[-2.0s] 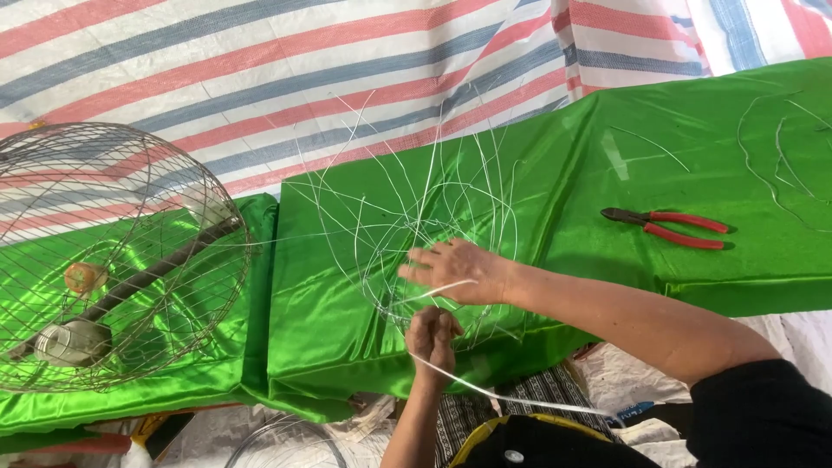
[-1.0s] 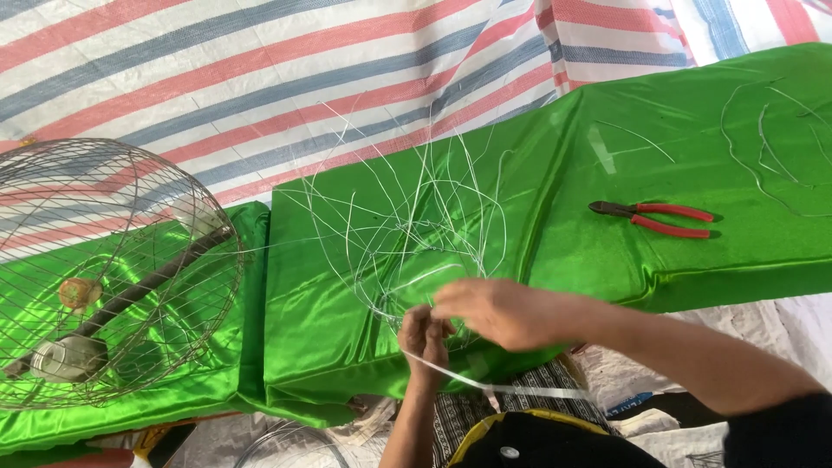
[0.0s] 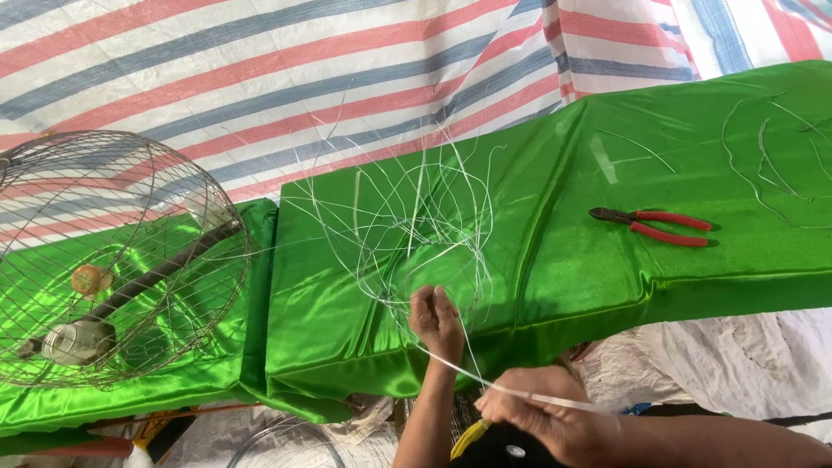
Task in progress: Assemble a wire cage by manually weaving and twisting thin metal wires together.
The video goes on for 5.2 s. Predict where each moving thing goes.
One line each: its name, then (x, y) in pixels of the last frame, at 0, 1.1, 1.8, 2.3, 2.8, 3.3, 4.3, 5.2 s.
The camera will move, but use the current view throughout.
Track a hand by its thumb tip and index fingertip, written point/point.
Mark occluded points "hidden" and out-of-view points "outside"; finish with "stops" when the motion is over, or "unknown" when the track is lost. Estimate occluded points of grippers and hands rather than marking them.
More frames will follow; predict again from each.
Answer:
partly woven silver wire cage: (419, 242) (428, 228) (437, 224) (437, 226) (437, 230) (430, 237) (437, 234) (433, 244)
left hand: (435, 291)/(443, 297) (438, 289)/(446, 292) (454, 291)/(446, 292) (450, 288)/(454, 292) (452, 292)/(455, 291) (450, 294)/(454, 296) (447, 295)/(457, 304) (467, 319)/(460, 292)
right hand: (503, 407)/(497, 426) (368, 172)/(358, 227) (320, 136)/(320, 179) (329, 171)/(324, 206) (361, 205)/(335, 199) (382, 192)/(361, 181) (355, 147)/(331, 143) (471, 310)/(456, 289)

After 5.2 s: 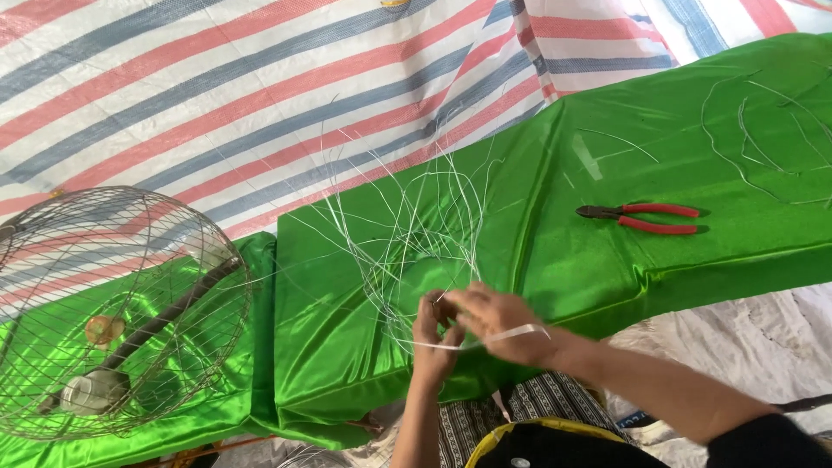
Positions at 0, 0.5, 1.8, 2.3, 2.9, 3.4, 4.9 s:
left hand: (461, 324)/(451, 297) (461, 350)/(435, 280) (433, 323)/(410, 297) (364, 313)/(361, 300) (384, 310)/(384, 297) (382, 303)/(383, 309) (422, 290)/(425, 295)
right hand: (461, 314)/(445, 295) (441, 316)/(438, 287) (439, 316)/(439, 297) (439, 312)/(438, 300) (452, 299)/(450, 290) (451, 303)/(454, 287) (438, 299)/(443, 294)

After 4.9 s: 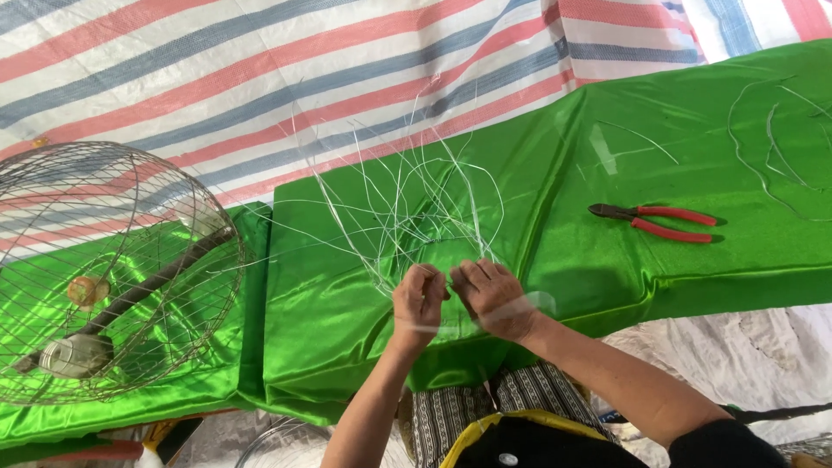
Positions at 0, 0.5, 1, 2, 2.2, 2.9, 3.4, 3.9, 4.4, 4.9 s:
partly woven silver wire cage: (426, 234) (423, 239) (419, 238) (410, 245) (413, 241) (401, 252) (393, 261) (393, 261) (388, 263) (384, 261)
left hand: (440, 276)/(442, 281) (430, 276)/(432, 270) (421, 294)/(433, 289) (441, 324)/(437, 329) (436, 330)/(429, 328) (447, 331)/(435, 286) (422, 343)/(406, 296) (414, 344)/(399, 300) (424, 338)/(410, 301) (414, 328)/(416, 307)
right hand: (454, 286)/(459, 282) (499, 277)/(492, 254) (470, 281)/(457, 258) (452, 299)/(438, 288) (447, 306)/(431, 293) (447, 319)/(423, 283) (472, 306)/(457, 291) (447, 322)/(432, 300) (432, 328)/(420, 309) (436, 335)/(430, 331)

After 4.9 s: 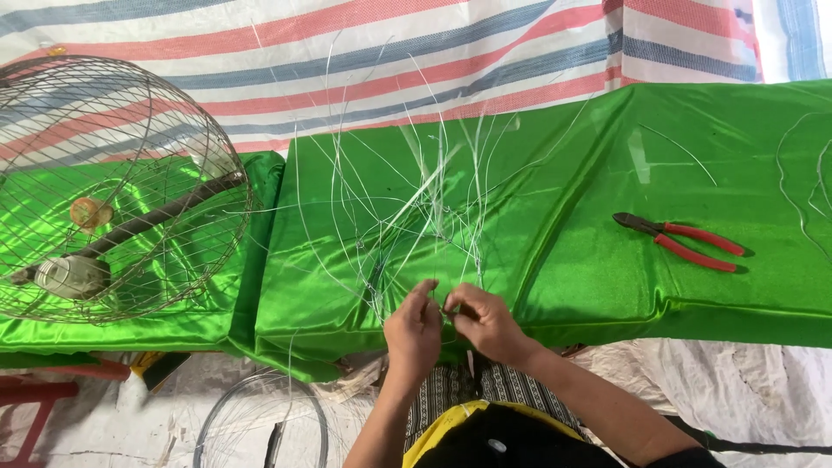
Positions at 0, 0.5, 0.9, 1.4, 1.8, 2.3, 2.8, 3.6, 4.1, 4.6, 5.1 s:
partly woven silver wire cage: (413, 231) (416, 233) (421, 231) (413, 234) (411, 240) (412, 235) (422, 228) (434, 226) (424, 228) (414, 230) (408, 232)
left hand: (431, 305)/(437, 285) (426, 305)/(430, 299) (427, 311)/(432, 305) (437, 314)/(446, 306) (444, 316)/(449, 302) (422, 294)/(432, 305) (420, 293)/(430, 295) (428, 291)/(434, 299) (426, 297)/(433, 309) (425, 298)/(435, 301) (416, 302)/(423, 303)
right hand: (452, 316)/(446, 311) (466, 283)/(454, 274) (466, 279)/(457, 267) (455, 303)/(449, 259) (457, 278)/(446, 280) (457, 291)/(451, 297) (472, 285)/(472, 268) (474, 298)/(475, 298) (471, 293)/(473, 297) (461, 280)/(469, 284) (484, 282)/(480, 259)

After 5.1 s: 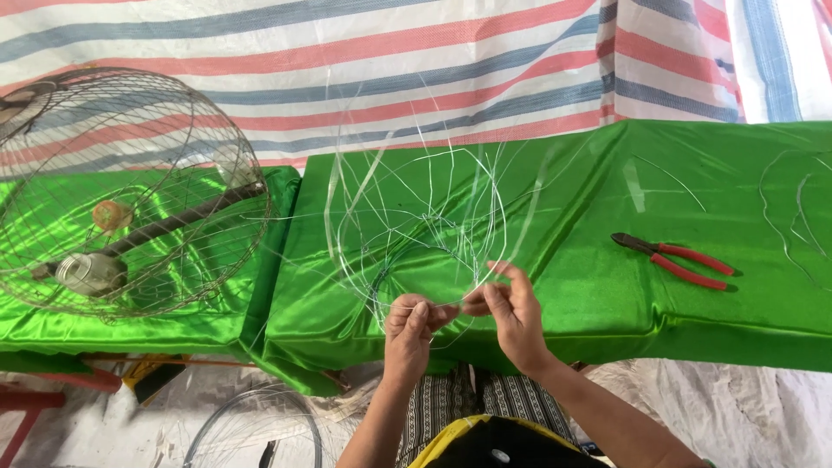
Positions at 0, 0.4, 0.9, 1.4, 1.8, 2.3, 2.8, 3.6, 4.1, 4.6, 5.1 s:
left hand: (424, 306)/(431, 308) (428, 308)/(431, 311) (433, 314)/(435, 306) (388, 350)/(390, 342) (407, 333)/(402, 300) (425, 330)/(434, 311) (434, 322)/(440, 317) (423, 315)/(426, 311) (427, 317)/(430, 317) (427, 322)/(425, 320) (425, 324)/(426, 325)
right hand: (489, 290)/(485, 269) (482, 299)/(484, 258) (484, 294)/(469, 292) (483, 285)/(474, 293) (484, 280)/(478, 291) (481, 285)/(476, 290) (476, 289)/(477, 299) (484, 297)/(481, 265) (454, 321)/(451, 319) (425, 298)/(433, 304) (409, 298)/(423, 298)

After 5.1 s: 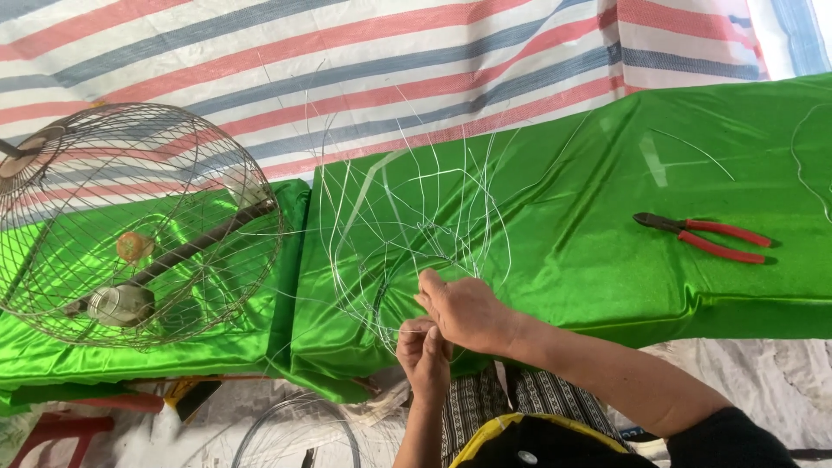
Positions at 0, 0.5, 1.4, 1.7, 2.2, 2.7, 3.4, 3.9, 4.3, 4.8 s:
left hand: (434, 331)/(435, 331) (436, 334)/(441, 334) (433, 333)/(437, 340) (433, 336)/(438, 344) (445, 346)/(450, 351) (430, 335)/(433, 340) (427, 331)/(432, 339) (426, 328)/(430, 338) (425, 321)/(430, 329) (438, 321)/(429, 328)
right hand: (416, 306)/(429, 304) (415, 302)/(427, 302) (425, 245)/(430, 213) (377, 223)/(357, 206) (396, 269)/(392, 269) (410, 285)/(425, 301) (432, 290)/(434, 307) (458, 328)/(471, 344) (493, 385)/(508, 398) (491, 396)/(522, 389)

